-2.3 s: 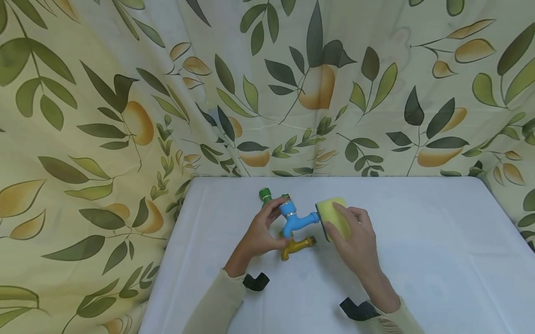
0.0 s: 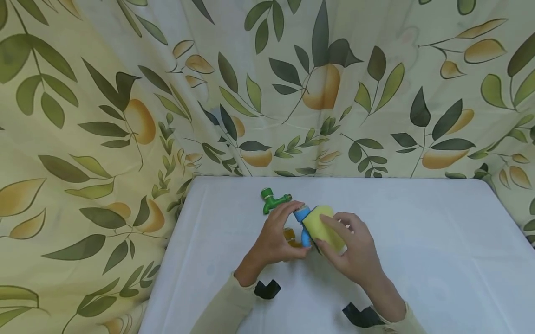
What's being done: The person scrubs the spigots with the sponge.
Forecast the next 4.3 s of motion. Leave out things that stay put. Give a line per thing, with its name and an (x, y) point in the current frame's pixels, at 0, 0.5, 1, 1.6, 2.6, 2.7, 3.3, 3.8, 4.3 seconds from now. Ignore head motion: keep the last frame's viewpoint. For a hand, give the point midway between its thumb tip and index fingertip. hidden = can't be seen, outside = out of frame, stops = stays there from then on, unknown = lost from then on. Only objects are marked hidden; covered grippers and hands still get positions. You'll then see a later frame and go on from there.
blue spigot: (305, 227) (304, 219) (304, 218) (307, 226) (312, 242) (312, 243) (308, 241) (303, 229) (300, 235)
yellow sponge: (324, 229) (334, 218) (338, 215) (328, 222) (327, 228) (329, 226) (329, 231) (327, 239) (326, 236)
left hand: (316, 226) (311, 218) (311, 216) (316, 226) (324, 231) stops
right hand: (332, 226) (338, 217) (339, 216) (332, 221) (334, 227) (335, 227) (335, 232) (333, 243) (330, 240)

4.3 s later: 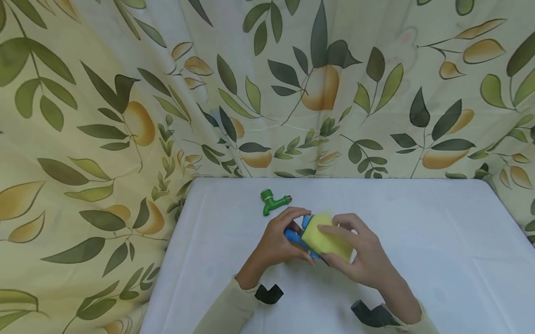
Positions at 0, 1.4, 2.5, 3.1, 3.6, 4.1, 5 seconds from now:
blue spigot: (299, 237) (311, 233) (306, 228) (305, 221) (318, 231) (313, 239) (307, 224)
yellow sponge: (326, 238) (332, 225) (322, 234) (324, 238) (338, 220) (329, 225) (328, 231)
left hand: (322, 232) (320, 225) (313, 220) (311, 217) (317, 224) (323, 228) (324, 225)
right hand: (330, 241) (337, 224) (326, 234) (335, 230) (339, 221) (334, 227) (332, 234)

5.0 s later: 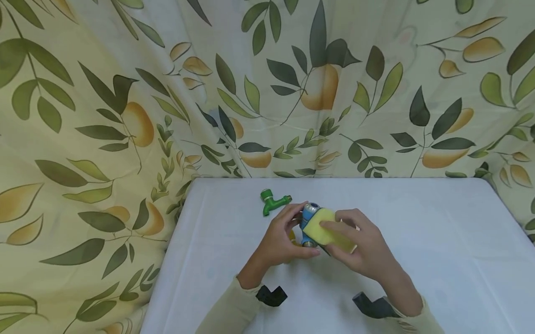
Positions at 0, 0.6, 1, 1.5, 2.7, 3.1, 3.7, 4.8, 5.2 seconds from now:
blue spigot: (307, 225) (309, 225) (310, 230) (308, 223) (306, 215) (305, 212) (305, 212) (306, 221) (314, 227)
yellow sponge: (328, 231) (335, 218) (332, 227) (335, 225) (332, 229) (324, 234) (326, 230) (336, 230) (338, 225)
left hand: (324, 226) (325, 224) (325, 224) (311, 214) (310, 215) (310, 211) (306, 210) (310, 214) (315, 217)
right hand: (332, 234) (338, 226) (338, 228) (338, 227) (344, 222) (338, 226) (333, 230) (340, 230) (345, 226)

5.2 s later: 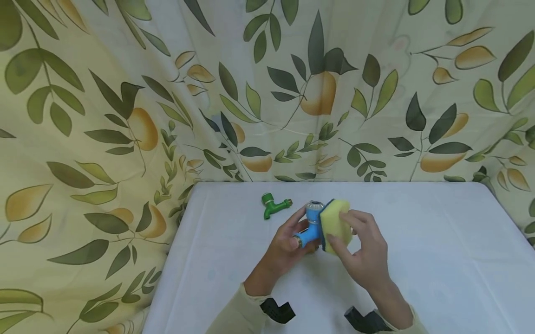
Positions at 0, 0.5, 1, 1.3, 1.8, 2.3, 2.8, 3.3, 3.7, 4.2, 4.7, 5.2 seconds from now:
blue spigot: (313, 228) (314, 233) (312, 235) (313, 235) (309, 232) (310, 235) (306, 225) (309, 229) (307, 226) (315, 240) (311, 235) (299, 232)
yellow sponge: (336, 225) (344, 220) (339, 223) (342, 221) (337, 225) (339, 226) (333, 237) (340, 247) (349, 235) (341, 227) (336, 223) (352, 220)
left hand: (314, 218) (329, 237) (330, 242) (333, 243) (330, 233) (330, 239) (325, 228) (328, 235) (327, 233) (334, 241) (330, 237) (318, 226)
right hand: (343, 227) (348, 221) (344, 223) (345, 222) (342, 231) (346, 223) (338, 239) (344, 244) (354, 230) (345, 223) (339, 224) (357, 212)

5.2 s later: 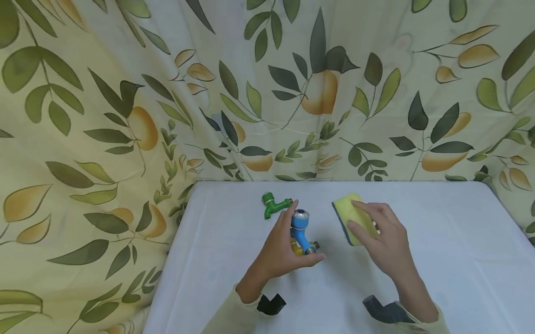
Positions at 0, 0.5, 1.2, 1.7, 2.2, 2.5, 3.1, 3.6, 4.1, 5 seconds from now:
blue spigot: (300, 232) hidden (291, 216) (289, 217) (283, 217) stops
green spigot: (274, 205) (274, 205) (274, 205) (274, 205) (274, 205) (274, 205) (271, 204) (264, 203) (301, 221) (312, 246)
yellow sponge: (354, 220) (355, 225) (350, 231) (348, 232) (349, 233) (350, 233) (351, 235) (347, 234) (341, 224) (325, 236)
left hand: (319, 226) (297, 207) (290, 212) (292, 214) (284, 209) (277, 205) (273, 204) (269, 204) (303, 224) (322, 238)
right hand: (359, 212) (360, 217) (355, 222) (353, 224) (354, 226) (354, 226) (356, 227) (352, 226) (347, 217) (335, 230)

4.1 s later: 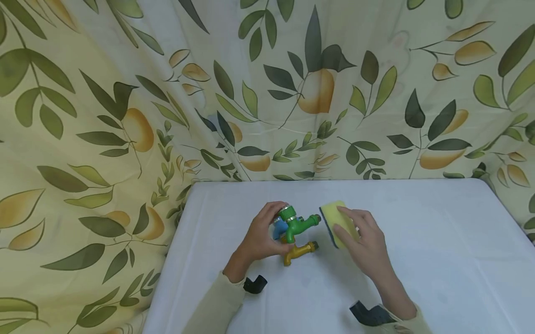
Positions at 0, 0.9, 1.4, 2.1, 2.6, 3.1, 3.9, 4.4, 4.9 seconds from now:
green spigot: (297, 224) (308, 246) (310, 243) (311, 237) (310, 236) (314, 248) (312, 235) (313, 240) (310, 243)
yellow sponge: (339, 224) (324, 236) (326, 234) (333, 232) (334, 236) (336, 237) (339, 240) (336, 228) (336, 230)
left hand: (301, 224) (320, 238) (322, 236) (322, 236) (323, 237) (328, 240) (323, 235) (326, 236) (326, 240)
right hand: (345, 216) (333, 230) (333, 230) (333, 240) (336, 239) unknown

